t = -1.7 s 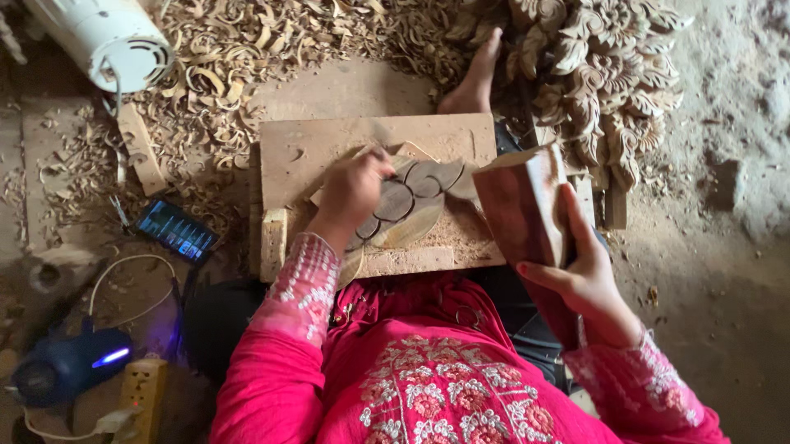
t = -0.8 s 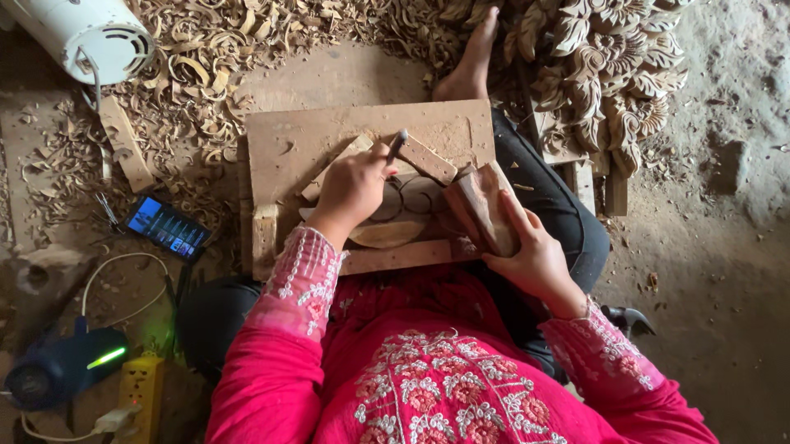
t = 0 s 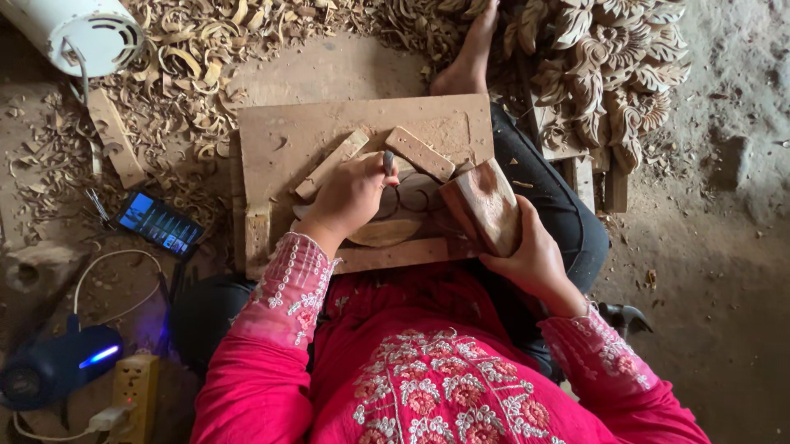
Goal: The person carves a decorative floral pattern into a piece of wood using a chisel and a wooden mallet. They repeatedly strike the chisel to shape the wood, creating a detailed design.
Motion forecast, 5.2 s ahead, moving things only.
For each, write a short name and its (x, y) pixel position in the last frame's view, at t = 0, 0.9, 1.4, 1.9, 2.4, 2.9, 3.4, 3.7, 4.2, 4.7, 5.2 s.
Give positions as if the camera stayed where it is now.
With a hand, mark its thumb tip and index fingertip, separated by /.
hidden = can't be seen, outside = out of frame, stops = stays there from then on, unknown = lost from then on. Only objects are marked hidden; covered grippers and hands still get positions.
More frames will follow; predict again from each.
metal chisel: (386, 170) (342, 142) (320, 128) (368, 163) (331, 136) (314, 126) (325, 123) (337, 110) stops
wooden block mallet: (485, 212) (471, 137) (486, 208) (483, 217) (487, 215) (491, 213) (471, 159) (453, 17) (338, 13) (390, 18) (348, 25)
left hand: (391, 169)/(388, 168) (391, 173)/(397, 169) (320, 116)/(326, 120) (394, 153)/(398, 146) (347, 132)/(350, 131) (331, 130)/(324, 128) (339, 129)/(334, 127) (352, 121)/(345, 118) (351, 121)/(346, 118) (351, 125)/(343, 125) (353, 127)/(345, 130)
right hand: (482, 259)/(517, 196) (457, 245)/(450, 123) (481, 260)/(506, 184) (480, 260)/(515, 191) (478, 263)/(523, 202) (488, 261)/(519, 194) (472, 222)/(504, 129) (428, 95)/outside (376, 58)/outside (362, 26)/outside (380, 59)/outside

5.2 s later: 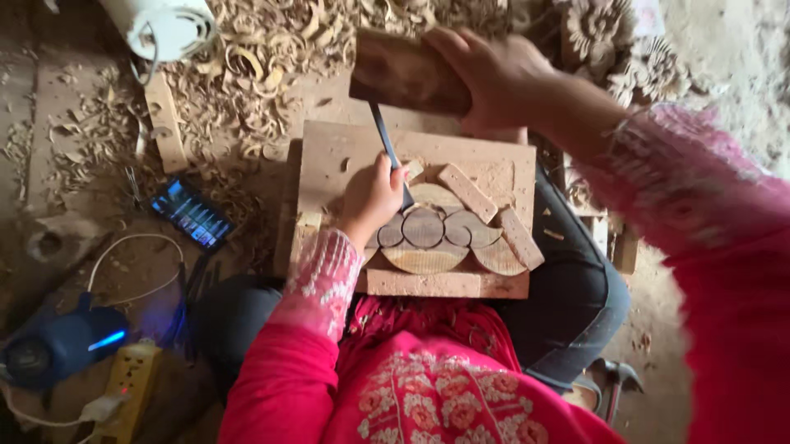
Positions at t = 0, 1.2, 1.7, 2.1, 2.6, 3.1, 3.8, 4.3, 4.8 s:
metal chisel: (390, 150) (411, 135) (428, 142) (433, 143) (428, 138) (363, 174) (450, 148) (459, 155) (459, 151)
wooden block mallet: (426, 76) (548, 187) (502, 64) (557, 52) (561, 126) (510, 253) (509, 252) (558, 102) (612, 100)
left hand: (402, 165)/(393, 165) (421, 157)/(414, 154) (434, 163)/(427, 159) (436, 167)/(430, 162) (439, 141)/(439, 151) (376, 173)/(378, 176) (454, 170)/(447, 162) stops
right hand: (448, 112)/(435, 29) (544, 230)/(581, 168) (518, 94)/(533, 40) (519, 99)/(540, 35) (532, 185)/(597, 108) (511, 297)/(544, 236) (513, 295)/(548, 235) (572, 134)/(612, 70) (588, 91)/(647, 28)

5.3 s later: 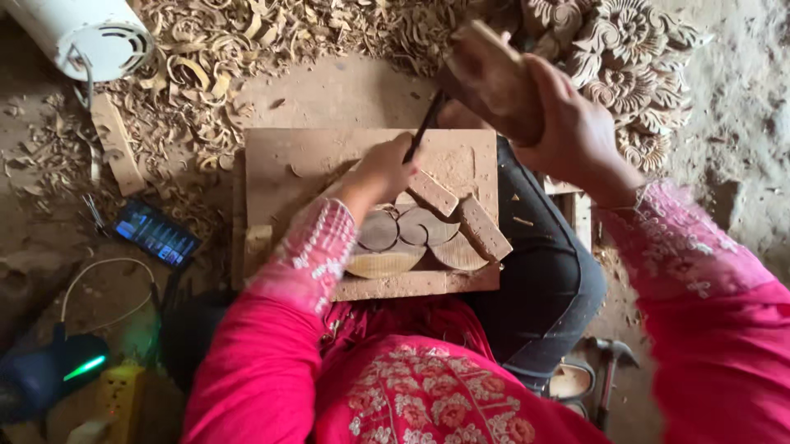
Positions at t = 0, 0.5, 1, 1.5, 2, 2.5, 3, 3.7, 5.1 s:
metal chisel: (417, 139) (300, 186) (290, 249) (304, 247) (347, 202) (418, 150) (427, 154) (432, 148) (287, 205)
wooden block mallet: (496, 86) (486, 247) (492, 254) (485, 254) (481, 252) (502, 248) (555, 222) (516, 99) (507, 213)
left hand: (418, 153)/(412, 148) (307, 198)/(328, 197) (308, 240)/(281, 255) (320, 240)/(297, 248) (367, 209)/(362, 205) (415, 155)/(413, 155) (427, 164)/(425, 149) (430, 148)/(427, 149) (301, 180)/(311, 207)
right hand: (512, 140)/(539, 56) (497, 294)/(523, 227) (491, 302)/(529, 236) (486, 304)/(522, 238) (474, 305)/(515, 241) (495, 301)/(541, 238) (533, 277)/(603, 211) (533, 132)/(598, 65) (504, 267)/(548, 198)

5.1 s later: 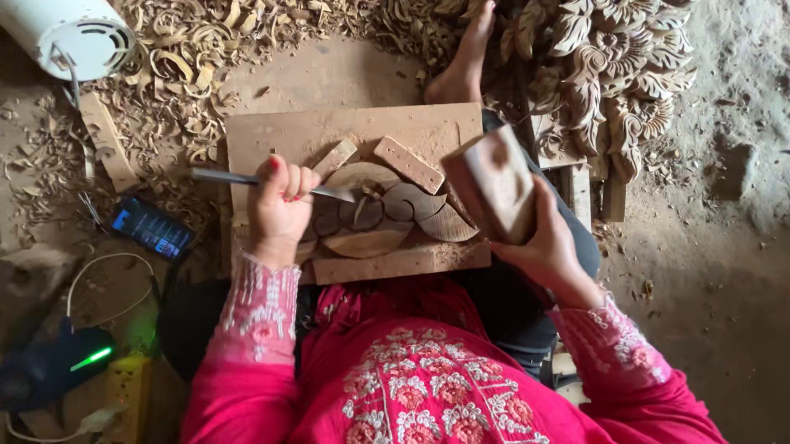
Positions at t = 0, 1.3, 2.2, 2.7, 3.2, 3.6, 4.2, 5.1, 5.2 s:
metal chisel: (274, 184) (283, 154) (307, 130) (311, 134) (310, 127) (311, 136) (317, 129) (327, 118) (329, 116)
wooden block mallet: (494, 189) (486, 208) (318, 49) (355, 6) (287, 34) (297, 54) (457, 229) stops
left hand: (286, 158)/(298, 186) (300, 155)/(293, 152) (324, 141)/(316, 135) (324, 144)/(317, 138) (327, 146)/(320, 141) (324, 148)/(319, 144) (350, 189)/(348, 192) (344, 135)/(334, 128) (346, 134)/(336, 128)
right hand: (493, 243)/(533, 171) (484, 256)/(520, 189) (391, 97)/(340, 8) (370, 81)/outside (359, 80)/outside (348, 86)/(283, 2) (474, 279)/(484, 209) (465, 281)/(494, 212) (465, 280)/(495, 211)

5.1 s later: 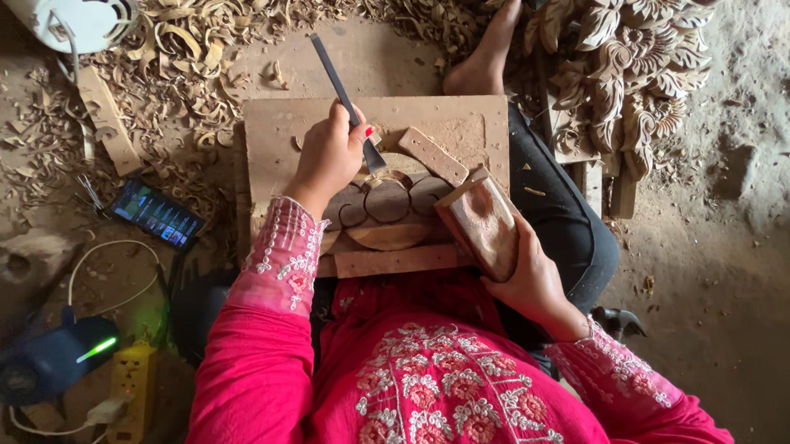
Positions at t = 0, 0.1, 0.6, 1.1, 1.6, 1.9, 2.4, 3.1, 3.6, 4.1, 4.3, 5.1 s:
metal chisel: (349, 107) (351, 104) (361, 112) (360, 99) (355, 168) (352, 105) (390, 104) (408, 117) (386, 165) (396, 116) (428, 125) (305, 113)
wooden block mallet: (481, 227) (481, 225) (393, 13) (474, 3) (490, 65) (543, 108) (570, 101) (475, 30) (514, 66) (546, 173) (610, 119) (492, 224)
left hand: (366, 125)/(356, 118) (368, 124)/(358, 118) (369, 124)/(365, 122) (374, 128)/(366, 126) (366, 163)/(368, 165) (372, 131)/(364, 124) (396, 133)/(390, 126) (406, 141)/(396, 126) (383, 170)/(386, 171) (399, 142)/(390, 144) (411, 144)/(413, 134) (332, 133)/(334, 131)
right hand: (482, 279)/(516, 211) (483, 279)/(517, 210) (454, 96)/outside (452, 64)/outside (481, 143)/(548, 43) (520, 182)/(600, 93) (543, 173)/(634, 93) (500, 52)/outside (496, 142)/(562, 58) (526, 234)/(596, 161) (551, 183)/(654, 111) (501, 272)/(542, 205)

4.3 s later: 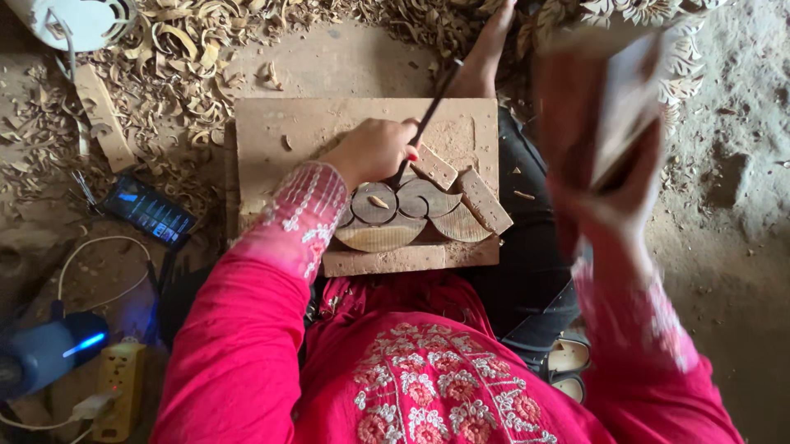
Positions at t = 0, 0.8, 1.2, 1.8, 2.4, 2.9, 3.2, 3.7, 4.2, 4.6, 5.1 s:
metal chisel: (423, 125) (303, 114) (317, 144) (313, 179) (294, 172) (322, 198) (309, 207) (311, 180) (320, 164) (344, 172) hidden
wooden block mallet: (599, 113) (488, 221) (488, 223) (488, 224) (500, 220) (522, 223) (469, 228) (455, 232) (452, 240) (451, 227) (345, 130)
left hand: (407, 144)/(409, 134) (329, 133)/(331, 132) (323, 138)/(319, 138) (341, 159)/(345, 160) (308, 157)/(304, 161) (325, 204)/(331, 184) (314, 198)/(309, 180) (336, 189)/(338, 176) (344, 172)/(333, 167) (359, 179)/(350, 178) (360, 183)/(355, 183)
right hand: (543, 177)/(641, 105) (498, 268)/(536, 201) (488, 275)/(527, 208) (486, 275)/(527, 209) (498, 269)/(544, 199) (531, 276)/(558, 199) (481, 277)/(504, 209) (461, 281)/(485, 211) (459, 287)/(486, 221) (460, 283)/(490, 197) (417, 240)/(369, 100)

